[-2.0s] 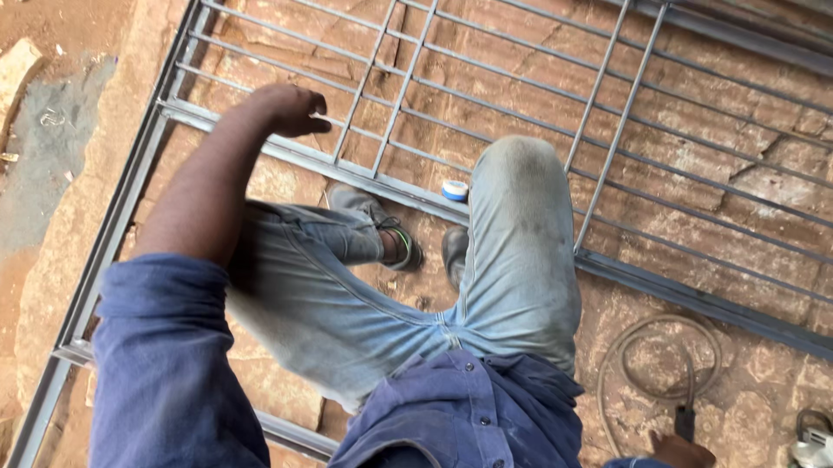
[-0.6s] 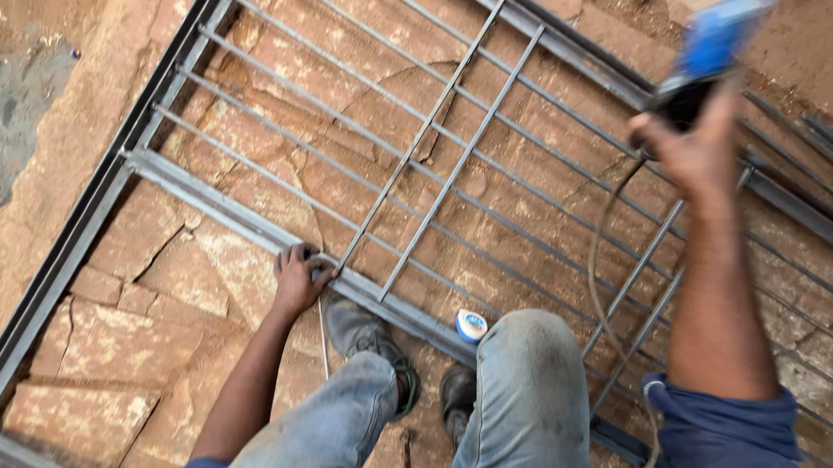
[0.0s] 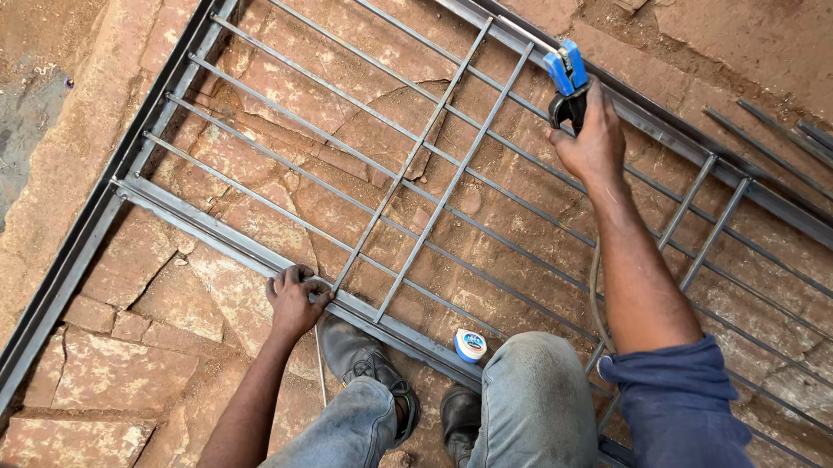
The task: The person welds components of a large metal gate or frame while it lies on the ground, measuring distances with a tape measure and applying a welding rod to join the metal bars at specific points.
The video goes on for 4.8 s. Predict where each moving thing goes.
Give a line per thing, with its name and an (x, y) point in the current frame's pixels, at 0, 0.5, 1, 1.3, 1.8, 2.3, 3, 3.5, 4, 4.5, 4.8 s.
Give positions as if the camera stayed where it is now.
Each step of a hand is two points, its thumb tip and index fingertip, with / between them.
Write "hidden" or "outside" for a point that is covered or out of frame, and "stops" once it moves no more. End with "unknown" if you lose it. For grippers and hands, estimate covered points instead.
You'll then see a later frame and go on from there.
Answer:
blue and black welding electrode holder with rod: (570, 91) (557, 91) (556, 89) (554, 89) (551, 89) (548, 92) (547, 94) (545, 92) (604, 67) (611, 84) (643, 72)
right hand: (551, 136)/(597, 78) (537, 134)/(583, 78) (535, 132)/(576, 83) (531, 134)/(572, 83) (528, 130)/(579, 73) (528, 132)/(577, 77) (526, 134)/(576, 80) (526, 133)/(574, 78) (568, 103)/(622, 63) (617, 116)/(629, 81) (627, 118)/(662, 68)

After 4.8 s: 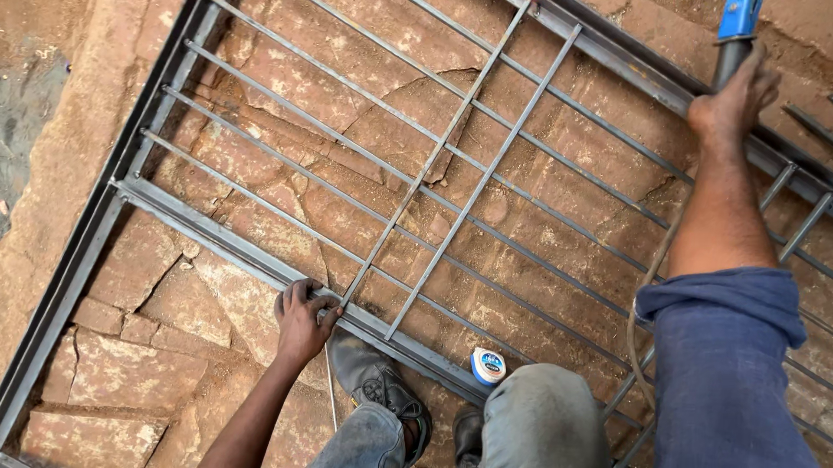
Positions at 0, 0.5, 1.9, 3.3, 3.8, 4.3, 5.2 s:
blue and black welding electrode holder with rod: (734, 47) (705, 71) (705, 71) hidden hidden hidden (779, 105)
blue and white tape measure: (488, 367) (488, 367) (527, 398) (527, 364) (521, 364) (526, 367) (568, 361)
left hand: (340, 312)/(334, 306) (345, 312)/(338, 305) (484, 386)/(489, 375) (342, 233)/(348, 240) (342, 238)/(348, 242) (403, 277)/(403, 282) (406, 285)/(403, 282)
right hand: (704, 109)/(763, 46) (580, 216)/(588, 184) (511, 399)/(511, 373) (526, 366)/(526, 348) (524, 366)/(518, 344) (531, 371)/(516, 341) (768, 107)/(821, 84)

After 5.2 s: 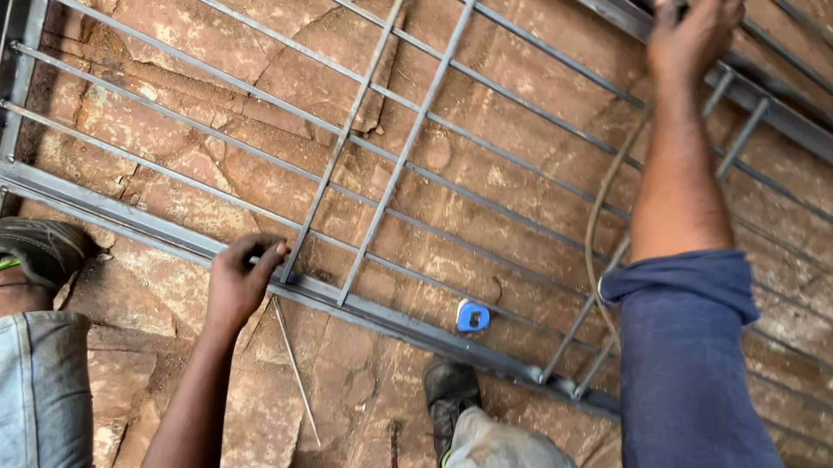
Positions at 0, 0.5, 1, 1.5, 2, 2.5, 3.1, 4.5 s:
blue and black welding electrode holder with rod: (672, 7) (614, 88) (544, 187) (456, 312) (408, 322) (401, 322) (386, 326) (432, 306)
left hand: (281, 249)/(280, 246) (261, 246)/(257, 246) (318, 200)/(310, 177) (320, 195)/(314, 190) (316, 196)/(312, 188) (318, 199)/(311, 186) (316, 197)/(313, 183) (309, 189)/(313, 181)
right hand: (660, 9)/outside (640, 15)/outside unknown

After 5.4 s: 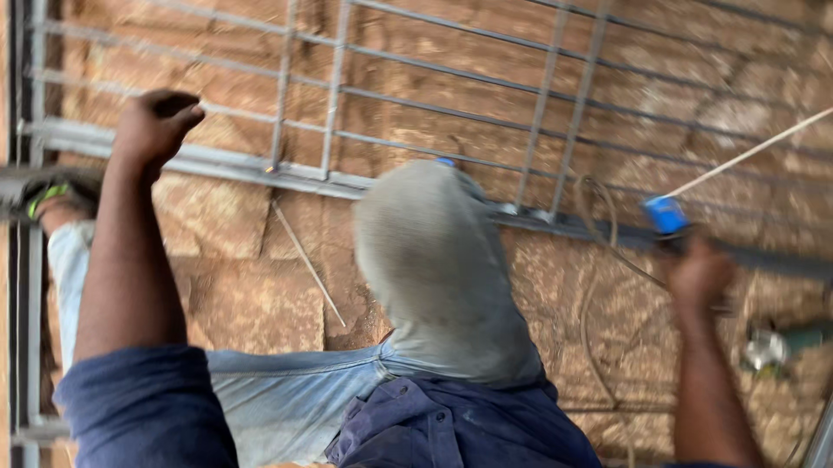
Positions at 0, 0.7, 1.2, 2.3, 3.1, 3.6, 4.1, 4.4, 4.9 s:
blue and black welding electrode holder with rod: (675, 234) (589, 150) (594, 34) outside outside stops
blue and white tape measure: (445, 161) (445, 161) (445, 161) (451, 171) (435, 154) (471, 145) (533, 76) (474, 71) outside
short steel crossbar: (337, 72) (337, 72) (337, 72) (337, 72) (337, 72) (337, 72) (337, 72) (337, 72) (329, 17)
left hand: (203, 115)/(195, 104) (208, 126)/(188, 105) (310, 178)/(302, 154) (457, 182)/(438, 159) (444, 175)/(429, 140) (438, 170)/(431, 142) unknown
right hand: (660, 242)/(685, 245) (580, 182)/(605, 142) (594, 71)/(611, 25) (516, 29)/outside (451, 168)/(433, 138) (475, 158)/(480, 116) (524, 104)/(513, 58) (469, 89)/(454, 69) outside

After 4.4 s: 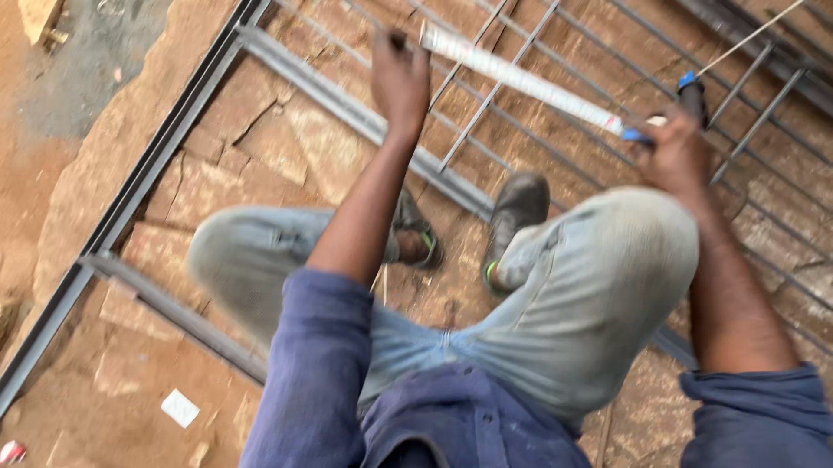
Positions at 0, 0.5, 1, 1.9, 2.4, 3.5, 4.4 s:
blue and white tape measure: (642, 133) (684, 41) outside outside (652, 65) (555, 212) (603, 158)
short steel crossbar: (510, 65) (505, 71) (498, 85) (493, 83) (495, 89) (505, 97) (496, 100)
left hand: (419, 53)/(407, 49) (432, 185)/(423, 177) (431, 184)/(424, 181) (427, 180)/(420, 178) (422, 192)/(420, 191) stops
right hand: (630, 145)/(625, 124) (672, 64)/(675, 52) (678, 30)/(673, 12) (674, 38)/(669, 17) (642, 98)/(660, 86) (558, 242)/(551, 227) (599, 189)/(609, 187)

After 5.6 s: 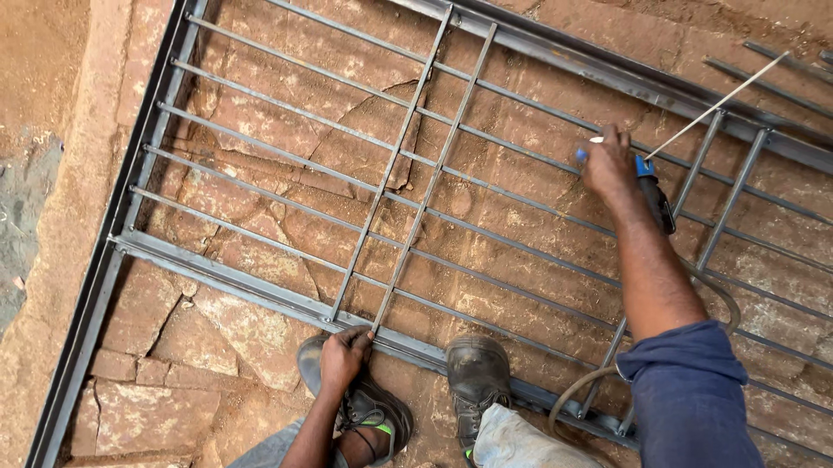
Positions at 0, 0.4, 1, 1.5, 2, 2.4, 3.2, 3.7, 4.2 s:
blue and black welding electrode holder with rod: (653, 195) (647, 174) (646, 153) (587, 73) (564, 74) (564, 77) (565, 76) (576, 82) (572, 241)
left hand: (370, 333)/(367, 329) (371, 330)/(366, 325) (371, 329)/(367, 324) (371, 328)/(366, 323) (371, 326)/(367, 321) (370, 328)/(367, 322) (372, 329)/(368, 323) (371, 330)/(367, 325) (369, 318)/(363, 300)
right hand: (591, 167)/(575, 147) (631, 172)/(654, 149) (633, 180)/(674, 154) (556, 115)/(591, 73) (540, 112)/(579, 56) (542, 114)/(579, 57) (543, 116)/(583, 55) (546, 116)/(586, 61) (552, 260)/(584, 213)

